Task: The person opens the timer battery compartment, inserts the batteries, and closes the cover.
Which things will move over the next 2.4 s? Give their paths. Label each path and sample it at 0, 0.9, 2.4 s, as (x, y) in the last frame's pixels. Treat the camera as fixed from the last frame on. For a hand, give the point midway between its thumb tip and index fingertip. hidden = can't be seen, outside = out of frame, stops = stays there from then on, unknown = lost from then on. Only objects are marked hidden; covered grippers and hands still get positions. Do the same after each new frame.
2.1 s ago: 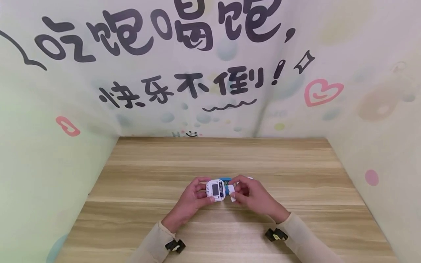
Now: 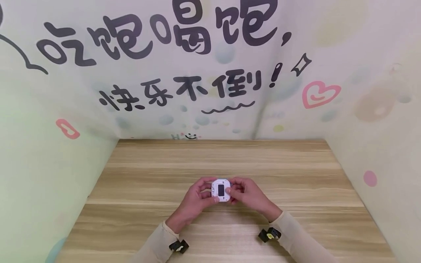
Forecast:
white digital timer: (221, 190) (221, 182) (201, 186)
left hand: (217, 189) (214, 184) (199, 186)
right hand: (224, 190) (223, 185) (202, 185)

